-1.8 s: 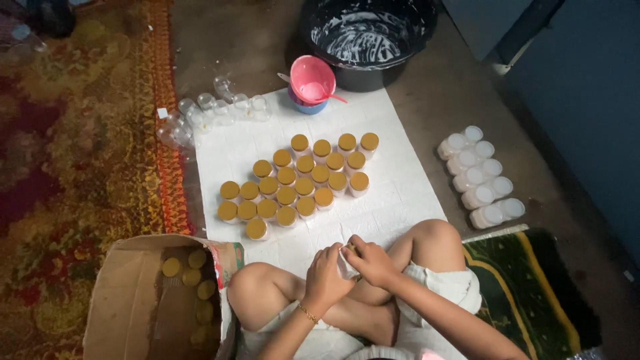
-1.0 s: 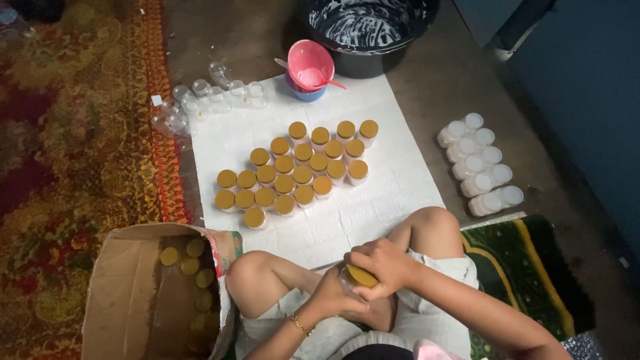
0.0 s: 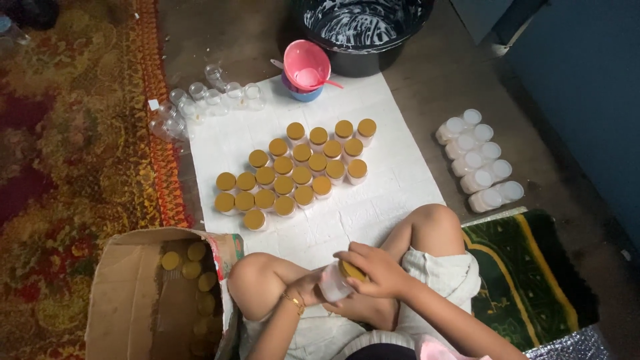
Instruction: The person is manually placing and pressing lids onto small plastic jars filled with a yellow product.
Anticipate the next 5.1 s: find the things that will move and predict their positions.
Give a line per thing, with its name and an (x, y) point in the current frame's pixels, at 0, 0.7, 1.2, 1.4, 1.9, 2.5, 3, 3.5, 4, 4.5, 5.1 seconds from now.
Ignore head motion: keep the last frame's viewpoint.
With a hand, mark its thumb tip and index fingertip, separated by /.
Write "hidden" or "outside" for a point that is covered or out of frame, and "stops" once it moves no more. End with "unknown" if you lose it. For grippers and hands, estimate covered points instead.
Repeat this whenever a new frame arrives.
plastic jar with gold lid: (340, 278) (361, 266) (368, 269) (364, 297) (367, 281) (368, 266) (384, 293) (376, 288) (374, 281) (354, 257) (351, 249)
left hand: (324, 276)/(351, 271) (361, 274)/(358, 255) (370, 294)/(366, 255) (341, 308)/(377, 294) (380, 304)/(375, 278) (364, 286)/(366, 252) unknown
right hand: (347, 279)/(337, 255) (360, 262)/(370, 257) (375, 276)/(372, 253) (378, 311)/(358, 273) (365, 283)/(370, 273) (375, 265)/(371, 249) (376, 294)/(380, 290) (377, 282)/(381, 278) (383, 267)/(375, 270) (361, 268)/(355, 241) (360, 244)/(365, 239)

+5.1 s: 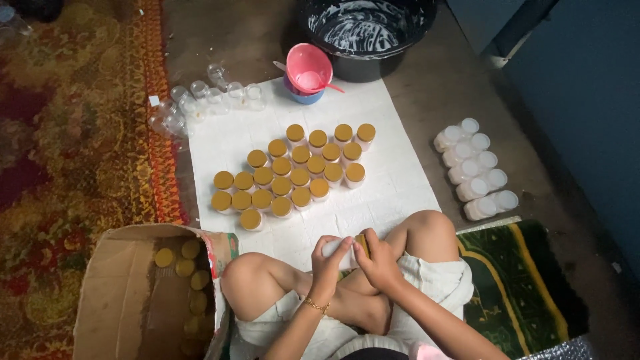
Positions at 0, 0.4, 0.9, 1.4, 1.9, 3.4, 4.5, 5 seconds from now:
plastic jar with gold lid: (346, 251) (346, 255) (343, 264) (347, 269) (354, 280) (351, 274) (360, 276) (361, 278)
left hand: (348, 241)/(343, 244) (357, 256)/(339, 240) (352, 286)/(345, 255) (339, 277)/(342, 254) (357, 297)/(359, 269) (350, 283)/(351, 262) (361, 293)/(357, 272) (363, 303)/(363, 271)
right hand: (355, 246)/(360, 242) (362, 237)/(356, 255) (334, 269)/(341, 250) (343, 247)/(348, 255) (349, 284)/(352, 260) (349, 265)/(355, 265) (362, 268)/(365, 269) (361, 291)/(362, 265)

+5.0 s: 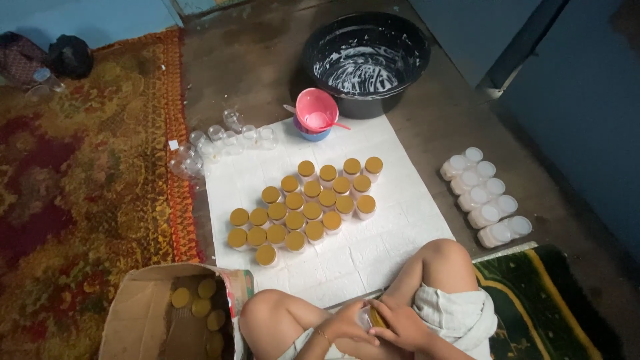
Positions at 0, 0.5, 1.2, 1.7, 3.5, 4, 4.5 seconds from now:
plastic jar with gold lid: (370, 317) (371, 319) (374, 293) (368, 278) (389, 215) (380, 185) (381, 190)
left hand: (373, 345)/(371, 309) (375, 342)/(368, 318) (381, 312)/(374, 280) (365, 288)/(363, 266) (281, 311)/(266, 296) unknown
right hand: (370, 332)/(370, 303) (370, 312)/(377, 311) (377, 302)/(371, 268) (369, 272)/(372, 264) (384, 220)/(395, 209) (380, 194)/(384, 175) (485, 237)/(504, 223)

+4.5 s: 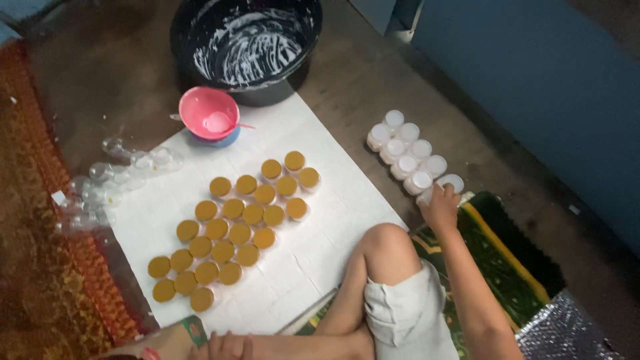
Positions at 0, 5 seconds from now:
plastic jar of pale cream: (430, 199) (296, 290)
left hand: (245, 344)/(248, 335) outside

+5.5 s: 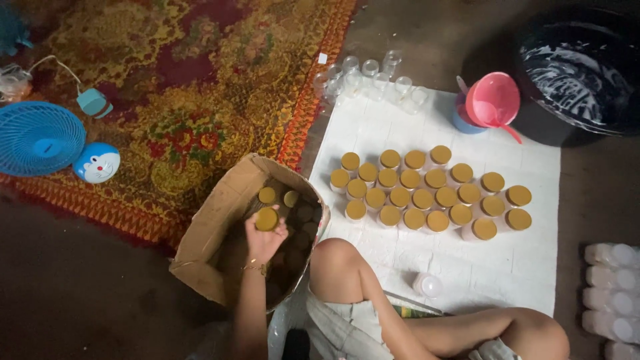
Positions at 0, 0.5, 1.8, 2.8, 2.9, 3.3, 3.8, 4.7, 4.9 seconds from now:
plastic jar of pale cream: (427, 285) (427, 285) (427, 285) (429, 290) (428, 290) (425, 295) (424, 297) (425, 294) (430, 301)
gold jar lid: (266, 219) (356, 245) (434, 300) (439, 290) (437, 290) (434, 293) (435, 293) (438, 296) (458, 315)
left hand: (255, 214)/(275, 207) (349, 246)/(359, 230) (440, 315)/(433, 287) (431, 289)/(423, 276) (431, 285)/(422, 275) (432, 287)/(424, 282) (433, 288)/(423, 286) (426, 276)/(414, 280) (433, 288)/(426, 291)

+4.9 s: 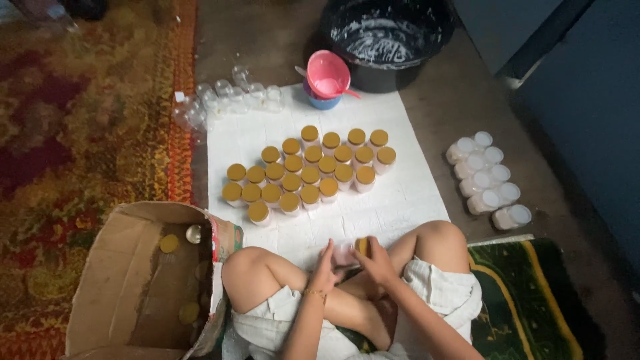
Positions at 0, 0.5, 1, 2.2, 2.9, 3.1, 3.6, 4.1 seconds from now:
plastic jar of pale cream: (347, 253) (340, 272) (349, 275) (352, 287) (361, 293) (361, 289) (342, 269) (344, 269)
gold jar lid: (363, 248) (357, 273) (366, 267) (365, 283) (370, 287) (370, 283) (357, 273) (362, 269)
left hand: (332, 237)/(336, 245) (344, 252)/(345, 253) (352, 263)/(349, 255) (367, 313)/(358, 274) (376, 314)/(369, 287) (377, 309)/(362, 286) (325, 244)/(350, 255) (352, 253)/(343, 254)
right hand: (352, 252)/(364, 242) (348, 287)/(355, 257) (359, 272)/(364, 253) (356, 288)/(355, 268) (359, 291)/(369, 283) (360, 284)/(366, 280) (350, 280)/(351, 258) (357, 261)/(358, 258)

